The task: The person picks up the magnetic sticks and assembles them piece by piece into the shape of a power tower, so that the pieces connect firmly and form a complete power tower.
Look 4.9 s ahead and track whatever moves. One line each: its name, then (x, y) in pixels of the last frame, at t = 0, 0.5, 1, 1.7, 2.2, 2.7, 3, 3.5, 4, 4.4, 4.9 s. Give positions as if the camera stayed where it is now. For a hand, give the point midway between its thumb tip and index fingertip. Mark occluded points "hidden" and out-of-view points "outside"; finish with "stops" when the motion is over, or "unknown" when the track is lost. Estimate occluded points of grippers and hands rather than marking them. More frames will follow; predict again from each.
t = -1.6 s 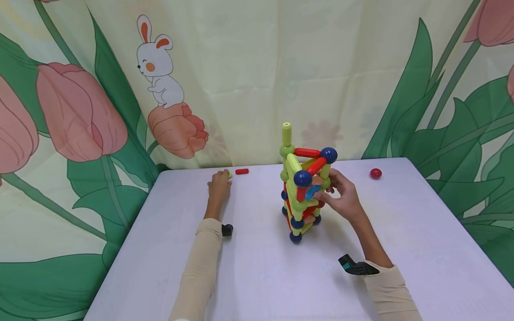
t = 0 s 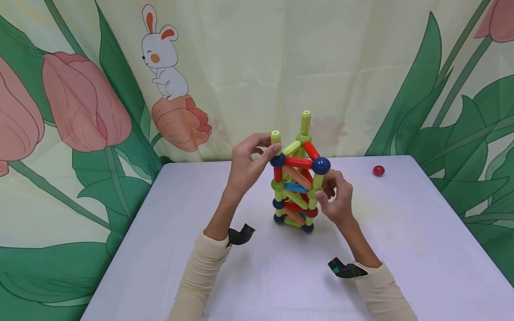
short green magnetic stick: (275, 141) (276, 141) (281, 138) (290, 132) (292, 122) stops
short red magnetic stick: (245, 166) (245, 166) (245, 166) (243, 170) (236, 169) (252, 141) (265, 137) (276, 142) stops
short green magnetic stick: (305, 122) (305, 122) (316, 125) (332, 129) (332, 132) (324, 139) stops
left hand: (281, 143) (260, 146) (248, 170) (244, 176) (240, 168) (256, 140) (271, 139) (284, 146) (283, 158) stops
right hand: (321, 183) (319, 164) unknown

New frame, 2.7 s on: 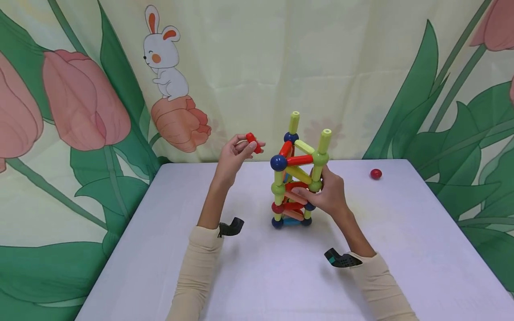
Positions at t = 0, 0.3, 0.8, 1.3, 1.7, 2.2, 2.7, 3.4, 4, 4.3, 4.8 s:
short green magnetic stick: (294, 122) (295, 122) (295, 122) (295, 122) (295, 122) (295, 122) (295, 122) (295, 122) (293, 124) (292, 129) (292, 134)
short red magnetic stick: (253, 142) (267, 139) (277, 143) (277, 145) (277, 145) (277, 145) (277, 145) (277, 145) (277, 144) (281, 141) (283, 141)
red magnetic ball: (376, 174) (376, 174) (376, 174) (376, 174) (375, 173) (367, 171) (335, 129) (300, 104) (296, 107) (292, 114) (290, 123)
left hand: (257, 142) (272, 140) (285, 148) (284, 160) (283, 160) (281, 160) (281, 161) (281, 160) (278, 151) (282, 151) (283, 150)
right hand: (306, 182) (303, 181) (325, 174) (374, 162) (378, 172) (369, 167) (337, 129) (306, 101) (294, 120) (293, 125) (299, 125)

